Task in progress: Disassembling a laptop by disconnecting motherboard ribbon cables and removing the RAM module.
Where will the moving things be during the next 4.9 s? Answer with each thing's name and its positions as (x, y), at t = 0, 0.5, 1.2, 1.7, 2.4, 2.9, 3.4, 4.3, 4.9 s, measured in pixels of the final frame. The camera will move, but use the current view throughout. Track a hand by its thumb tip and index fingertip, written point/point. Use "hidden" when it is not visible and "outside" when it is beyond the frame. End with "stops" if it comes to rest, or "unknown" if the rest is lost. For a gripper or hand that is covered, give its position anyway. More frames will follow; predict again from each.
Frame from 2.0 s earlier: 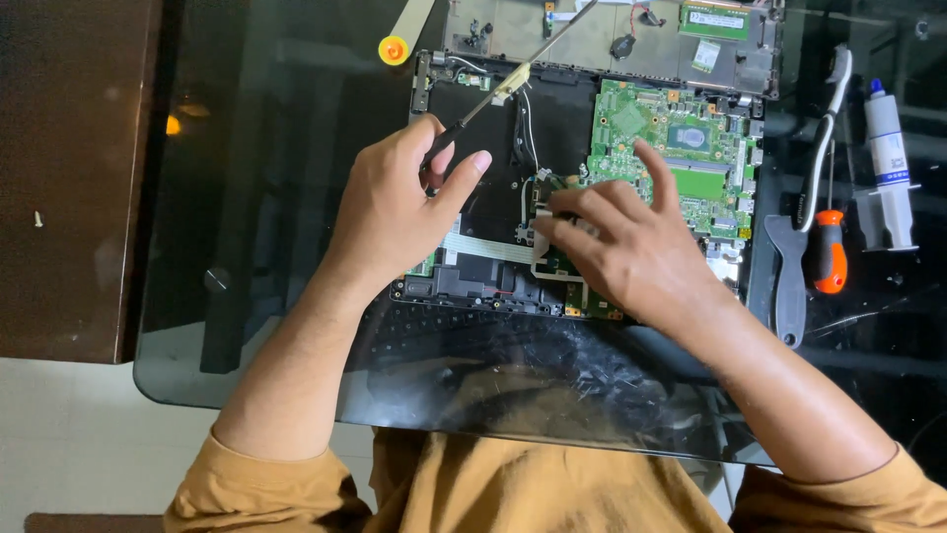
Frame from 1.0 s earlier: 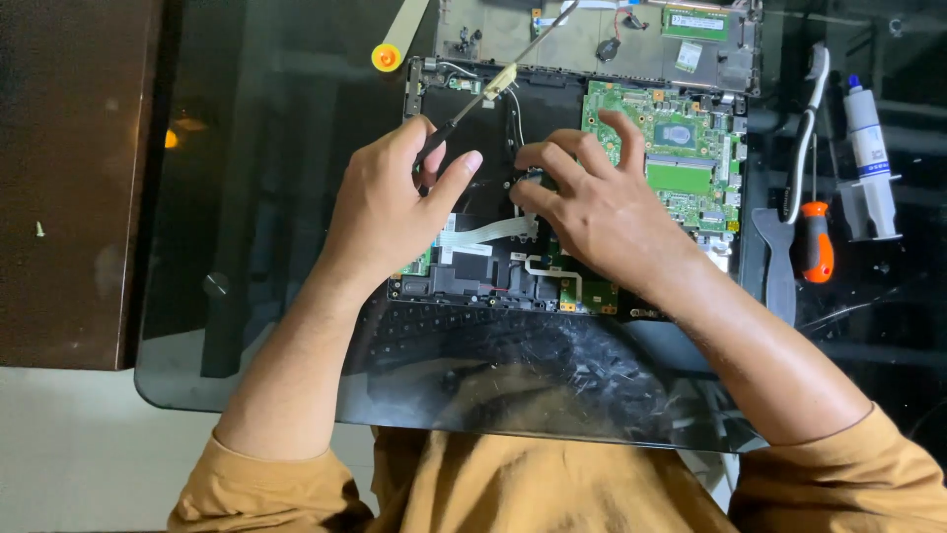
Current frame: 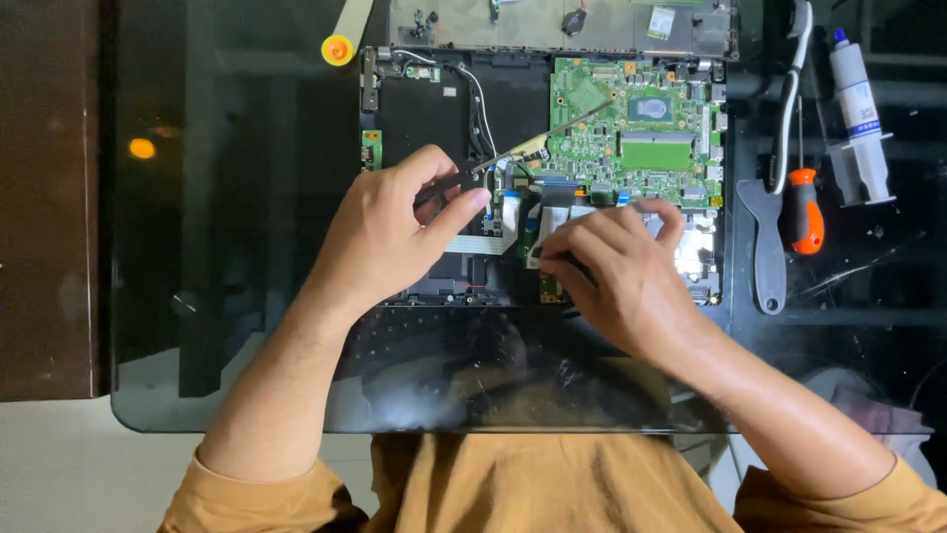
black-handled screwdriver with yellow tape: (503, 157) (512, 234) (543, 255) hidden hidden hidden hidden hidden (590, 276)
left hand: (483, 200)/(451, 202) (468, 235)/(458, 217) (468, 245)/(500, 249) (613, 270)/(565, 318) (574, 271)/(553, 328) (577, 276)/(562, 317) (564, 257)/(539, 301) (563, 259)/(546, 320) (511, 250)/(512, 275)
right hand: (551, 262)/(555, 262) (609, 308)/(614, 257) (614, 315)/(616, 268) (617, 310)/(621, 272) (621, 308)/(627, 281) (619, 307)/(637, 292) (612, 313)/(626, 291) (616, 319)/(625, 281) (622, 310)/(636, 263)

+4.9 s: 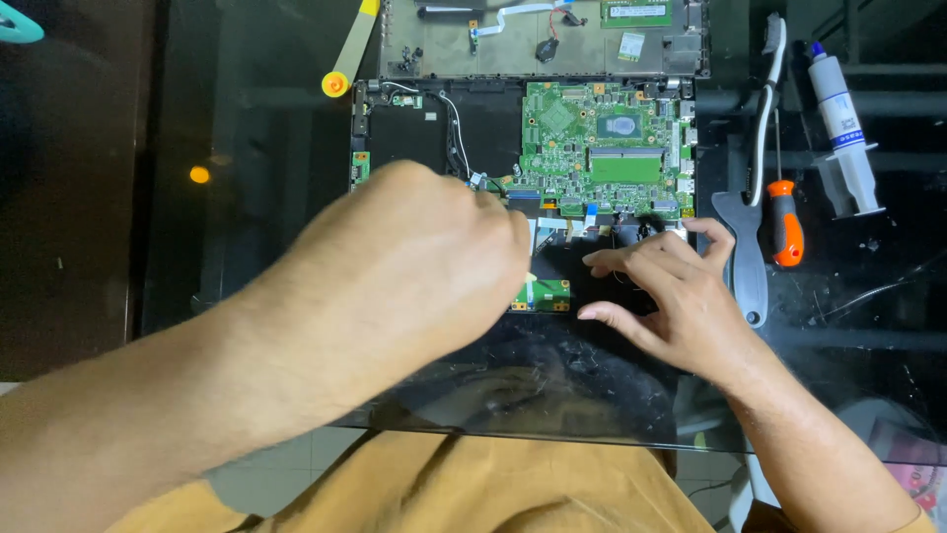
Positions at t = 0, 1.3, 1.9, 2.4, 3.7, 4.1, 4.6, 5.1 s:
black-handled screwdriver with yellow tape: (528, 277) (548, 268) (519, 267) (521, 265) (533, 267) (535, 268) hidden hidden
left hand: (455, 252)/(455, 275) (507, 271)/(497, 278) (484, 272)/(474, 255) (474, 246)/(483, 260) (506, 248)/(489, 263) (502, 240)/(490, 258) (646, 307)/(599, 329) (616, 290)/(593, 331)
right hand: (581, 315)/(596, 270) (612, 280)/(611, 283) (639, 276)/(666, 253) (606, 325)/(607, 266) (608, 326)/(609, 269) (608, 327)/(610, 270) (652, 287)/(653, 292) (640, 292)/(648, 292)

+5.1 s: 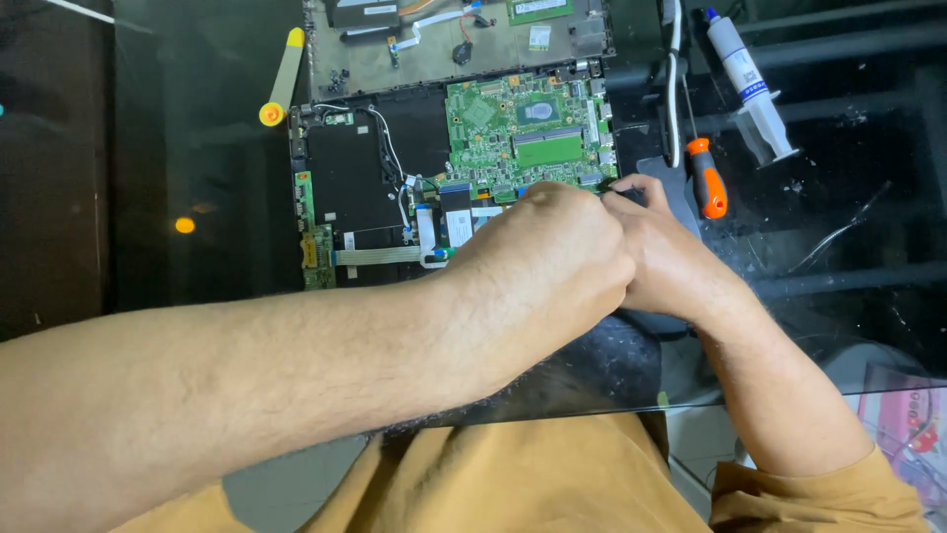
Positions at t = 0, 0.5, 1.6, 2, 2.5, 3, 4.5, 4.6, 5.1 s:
black-handled screwdriver with yellow tape: hidden hidden hidden hidden (453, 197) (479, 223) (489, 231) stops
left hand: (540, 256)/(528, 300) (548, 258)/(544, 283) (551, 224)/(558, 230) (557, 190)/(474, 220) (430, 195)/(353, 206) (427, 221)/(420, 228) (475, 239)/(458, 229) stops
right hand: (587, 263)/(593, 261) (582, 281)/(582, 261) (573, 269)/(576, 259) (582, 277)/(586, 263) (588, 227)/(580, 191) (585, 232)/(590, 213) (547, 236)/(546, 219) stops

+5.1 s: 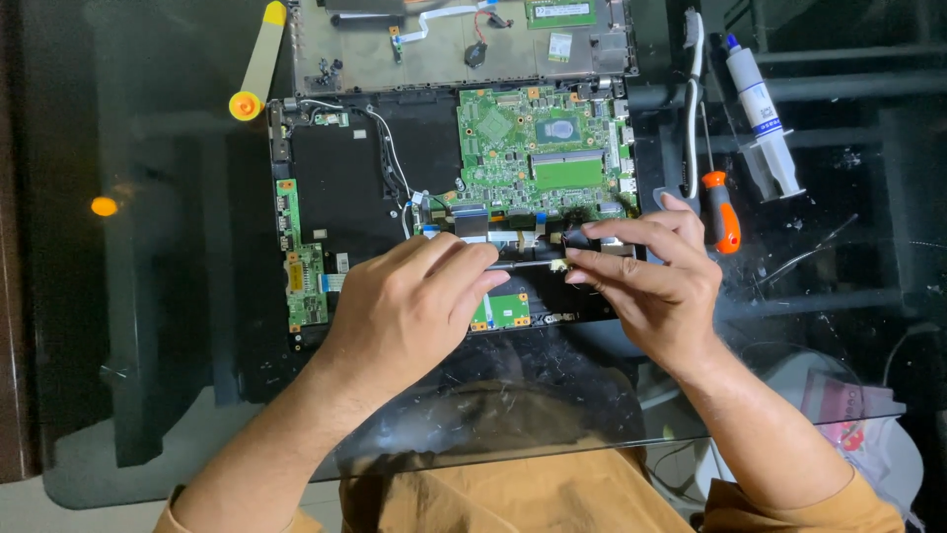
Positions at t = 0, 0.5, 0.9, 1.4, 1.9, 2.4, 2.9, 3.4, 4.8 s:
black-handled screwdriver with yellow tape: (518, 265) (513, 268) (517, 275) (423, 300) (440, 335) hidden hidden hidden hidden
left hand: (503, 276)/(486, 265) (494, 272)/(477, 271) (498, 282)/(481, 279) (370, 261)/(353, 325) (375, 308)/(364, 368) (470, 352)/(433, 398) (469, 320)/(451, 387) (473, 331)/(462, 394) (497, 300)/(478, 339)
right hand: (569, 274)/(574, 255) (570, 275)/(570, 267) (568, 288)/(572, 282) (564, 304)/(558, 264) (538, 338)/(530, 296) (535, 338)/(535, 299) (552, 324)/(548, 301) (557, 325)/(551, 302) (542, 333)/(561, 307)

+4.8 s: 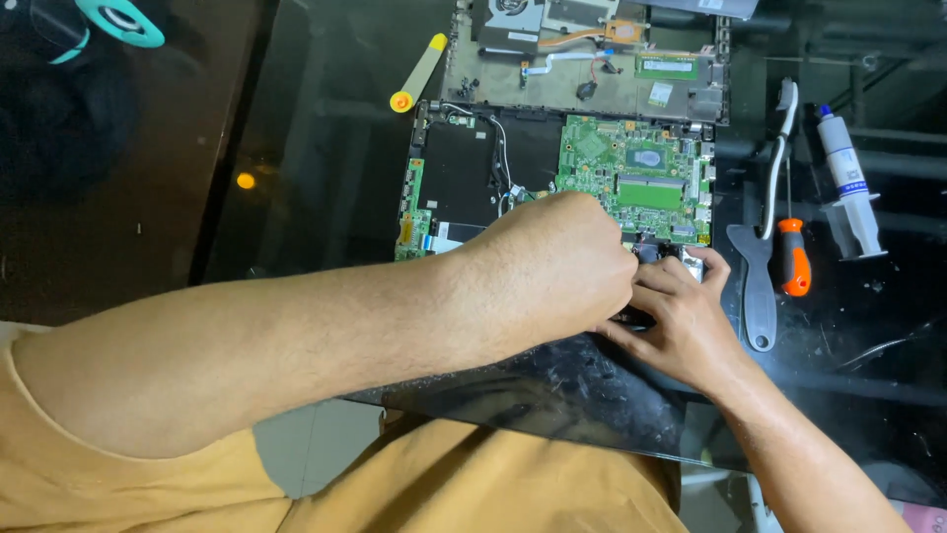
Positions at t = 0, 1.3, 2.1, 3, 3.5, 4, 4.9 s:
black-handled screwdriver with yellow tape: hidden (552, 240) (574, 258) (550, 254) (561, 273) (571, 281) hidden
left hand: (565, 272)/(542, 300) (495, 227)/(475, 239) (536, 256)/(524, 264) (522, 256)/(500, 249) (528, 253)/(531, 256) (539, 246)/(526, 270) (631, 313)/(604, 321)
right hand: (596, 328)/(618, 309) (647, 294)/(679, 248) (654, 277)/(658, 273) (645, 281)/(665, 235) (613, 335)/(612, 248) (614, 334)/(613, 249) (641, 315)/(613, 258)

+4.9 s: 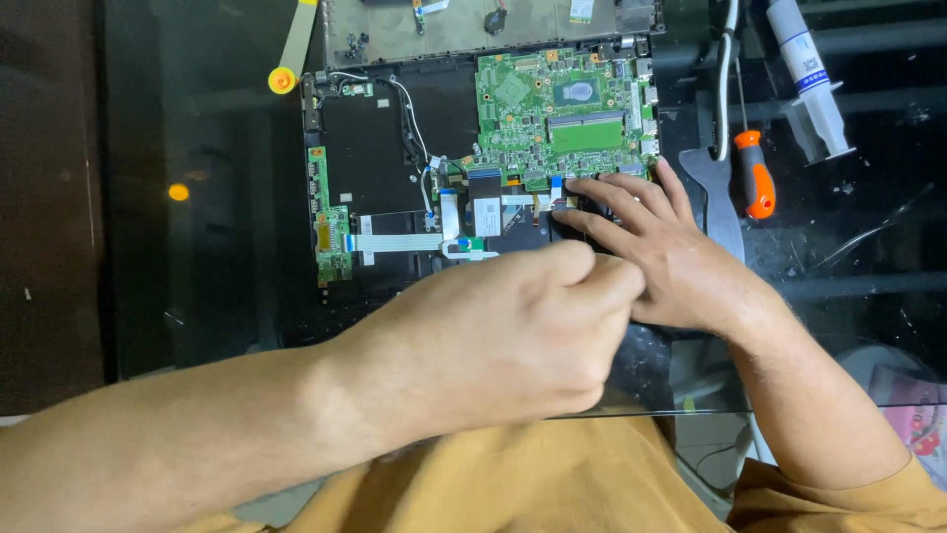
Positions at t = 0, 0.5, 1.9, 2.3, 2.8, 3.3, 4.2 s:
left hand: (571, 297)/(545, 308) (535, 272)/(500, 321) (547, 269)/(538, 298) (543, 264)/(527, 297) (534, 255)/(527, 292) (487, 245)/(474, 286) (449, 221)/(448, 238)
right hand: (599, 274)/(558, 218) (598, 282)/(564, 218) (583, 295)/(566, 215) (580, 295)/(569, 212) (583, 293)/(565, 220) (579, 316)/(571, 224) (621, 199)/(625, 193)

